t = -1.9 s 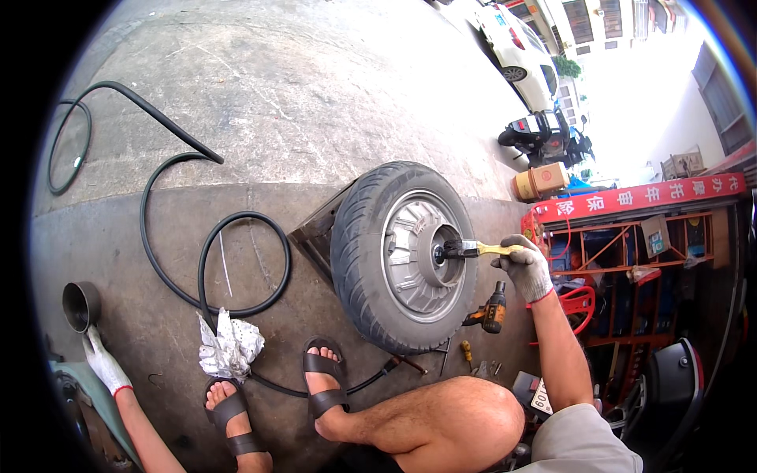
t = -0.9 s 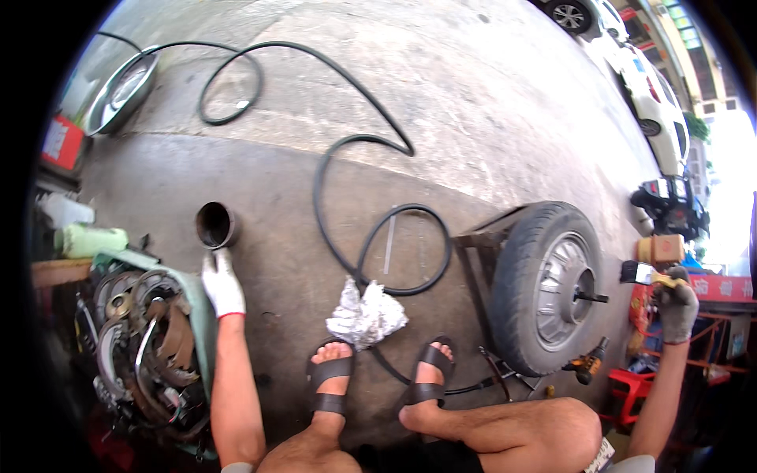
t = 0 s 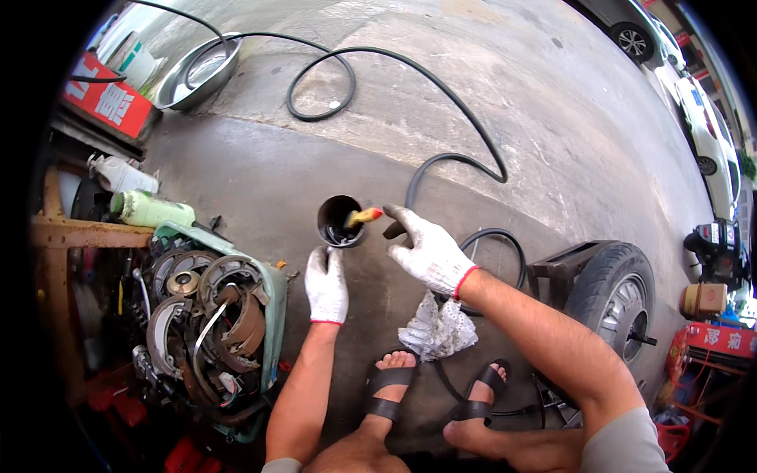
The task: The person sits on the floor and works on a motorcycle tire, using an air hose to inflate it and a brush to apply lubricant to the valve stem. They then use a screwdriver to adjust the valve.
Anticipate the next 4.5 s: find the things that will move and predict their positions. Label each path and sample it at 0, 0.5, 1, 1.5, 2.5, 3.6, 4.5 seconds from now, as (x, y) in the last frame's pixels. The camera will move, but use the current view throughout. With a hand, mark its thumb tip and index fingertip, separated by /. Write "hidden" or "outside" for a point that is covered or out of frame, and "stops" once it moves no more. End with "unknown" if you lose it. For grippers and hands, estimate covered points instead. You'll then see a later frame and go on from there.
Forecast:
yellow-handled paintbrush: (358, 218) (301, 179) stops
small metal cup: (342, 221) (292, 202) stops
scooter wheel with tire and hub motor: (613, 307) (613, 307) (613, 307) (613, 307) (591, 320) (632, 330) (601, 320)
left hand: (335, 250)/(336, 257) (305, 232)/(290, 227) (385, 234)/(392, 223) (669, 225)/(658, 199) (576, 252)/(545, 236) (619, 203)/(624, 202) (597, 265)/(606, 233)
right hand: (393, 245)/(387, 212) (678, 316)/(674, 290) (548, 471)/(548, 464) (596, 458)/(597, 446) (627, 355)/(613, 353) (679, 382)/(680, 371) (630, 358)/(637, 345)

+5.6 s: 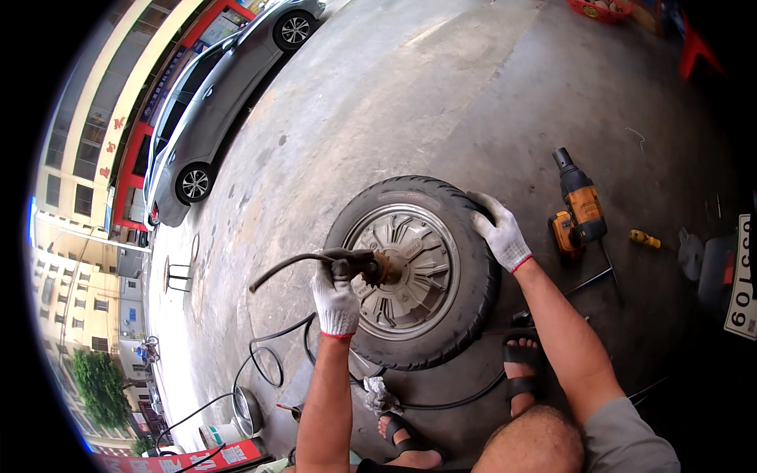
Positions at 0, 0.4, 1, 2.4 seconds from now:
left hand: (338, 256)/(347, 252) (349, 248)/(354, 244) (309, 308)/(304, 283) (311, 407)/(312, 392)
right hand: (474, 216)/(473, 195) (472, 215)/(471, 194) (535, 276)/(535, 278) (391, 370)/(387, 363)

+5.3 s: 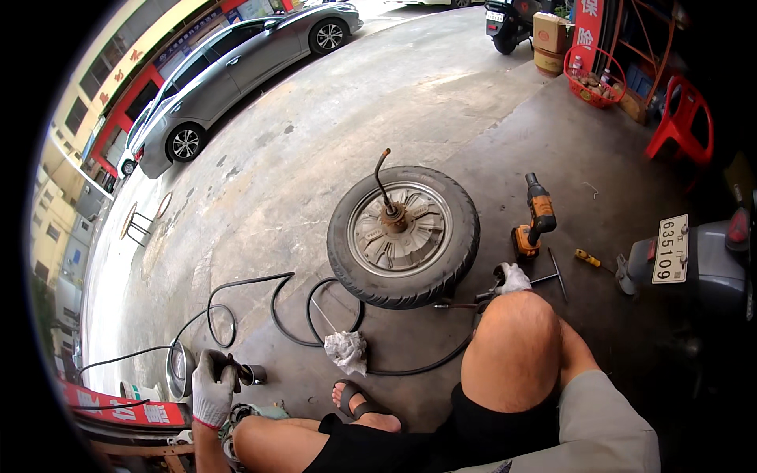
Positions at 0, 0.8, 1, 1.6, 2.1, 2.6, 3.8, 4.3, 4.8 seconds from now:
metal air blow gun on black hose: (491, 292) (494, 291) (483, 285) (460, 238) (416, 223) (411, 212) (410, 209) (416, 221) (415, 222)
left hand: (228, 368)/(225, 363) (262, 359)/(268, 351) (335, 354)/(333, 347) (455, 336)/(450, 344) (381, 247)/(368, 231) (389, 232)/(372, 216) (386, 230)/(373, 216) (375, 213)/(366, 213) (387, 217)/(382, 210)
right hand: (496, 292)/(500, 269) (506, 285)/(499, 279) (494, 283)/(489, 271) (465, 229)/(452, 229) (417, 234)/(420, 212) (410, 227)/(416, 212) (408, 219)/(413, 210) (413, 229)/(418, 215) (412, 229)/(417, 214)

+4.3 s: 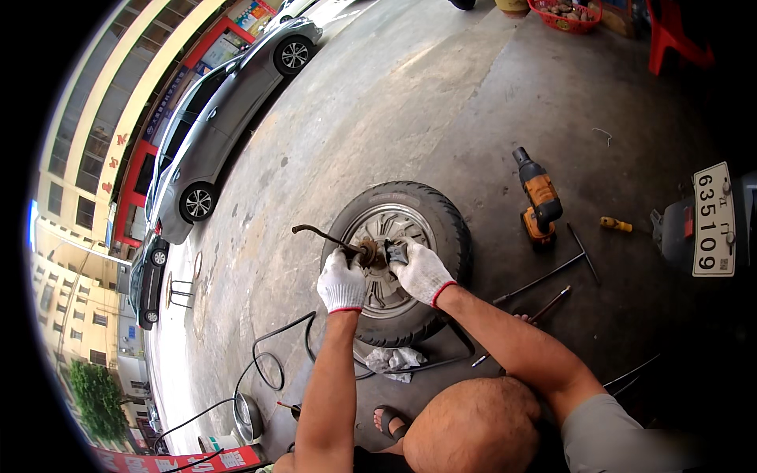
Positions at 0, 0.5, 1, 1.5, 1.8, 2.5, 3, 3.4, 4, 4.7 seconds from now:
metal air blow gun on black hose: (395, 252) (394, 253) (396, 251) (391, 256) (393, 251) (385, 263) (359, 263) (339, 272) (338, 274) (354, 269)
left hand: (354, 254)/(346, 255) (368, 253)/(362, 246) (362, 254)/(358, 249) (367, 262)/(353, 250) (371, 261)/(358, 252) (366, 265)/(357, 258) (375, 261)/(366, 249) (382, 252)/(373, 243) stops
right hand: (393, 263)/(398, 243) (392, 264)/(396, 242) (396, 263)/(399, 246) (392, 267)/(395, 242) (394, 260)/(401, 237) (387, 271)/(389, 247) (386, 262)/(382, 234) (385, 259)/(378, 232) (390, 257)/(382, 235) (402, 259)/(396, 238)

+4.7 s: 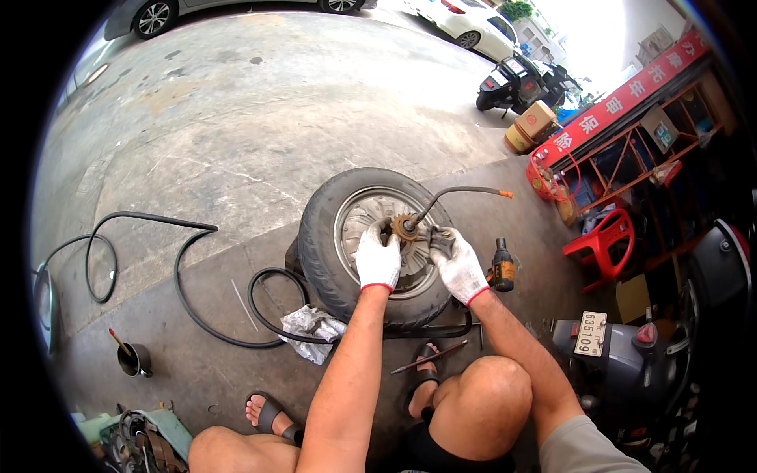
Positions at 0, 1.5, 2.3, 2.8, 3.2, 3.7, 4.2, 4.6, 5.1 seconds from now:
metal air blow gun on black hose: (439, 240) (396, 340) stops
thin reddish metal pry bar: (429, 357) (441, 350) (482, 354) stops
yellow-handled screwdriver: (506, 318) (506, 318) (496, 325) (545, 324) (528, 312) (483, 281) (460, 263) (454, 276) (456, 278)
left hand: (394, 236)/(386, 222) (408, 325)/(406, 322) (394, 296)/(391, 290) (438, 325)/(434, 321) (439, 297)/(436, 295) (375, 271)/(371, 268) stops
right hand: (429, 254)/(433, 235) (454, 360)/(451, 357) (498, 335)/(501, 325) (521, 324)/(519, 318) (501, 309)/(499, 300) (436, 246)/(432, 244) (413, 230)/(411, 229) (409, 239)/(407, 235) (408, 241)/(408, 240)

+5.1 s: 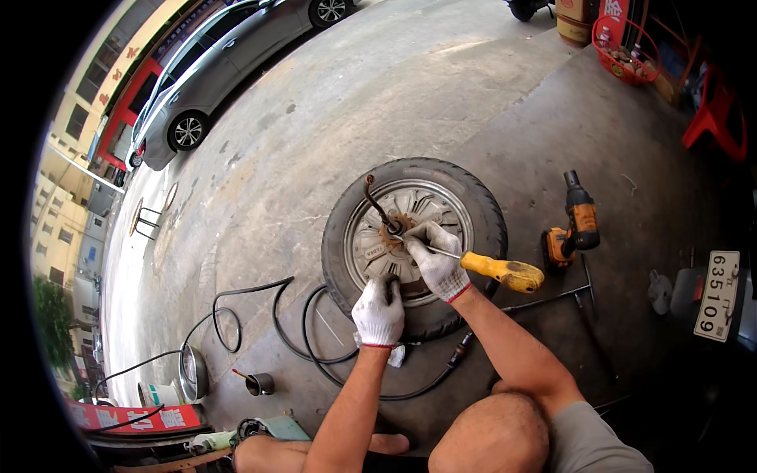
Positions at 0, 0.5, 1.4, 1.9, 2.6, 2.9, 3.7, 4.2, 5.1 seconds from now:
yellow-handled screwdriver: (483, 265) (476, 270) (464, 291) (463, 285) (464, 293) (476, 287) (442, 273) (445, 266) (473, 257)
right hand: (411, 239)/(412, 238) (414, 241)/(413, 238) (425, 243)/(421, 238) (423, 244)/(419, 238) (422, 246)/(420, 241) (433, 235)/(431, 231) (415, 224)/(410, 214) (415, 222)/(414, 215) (429, 208)/(429, 206)

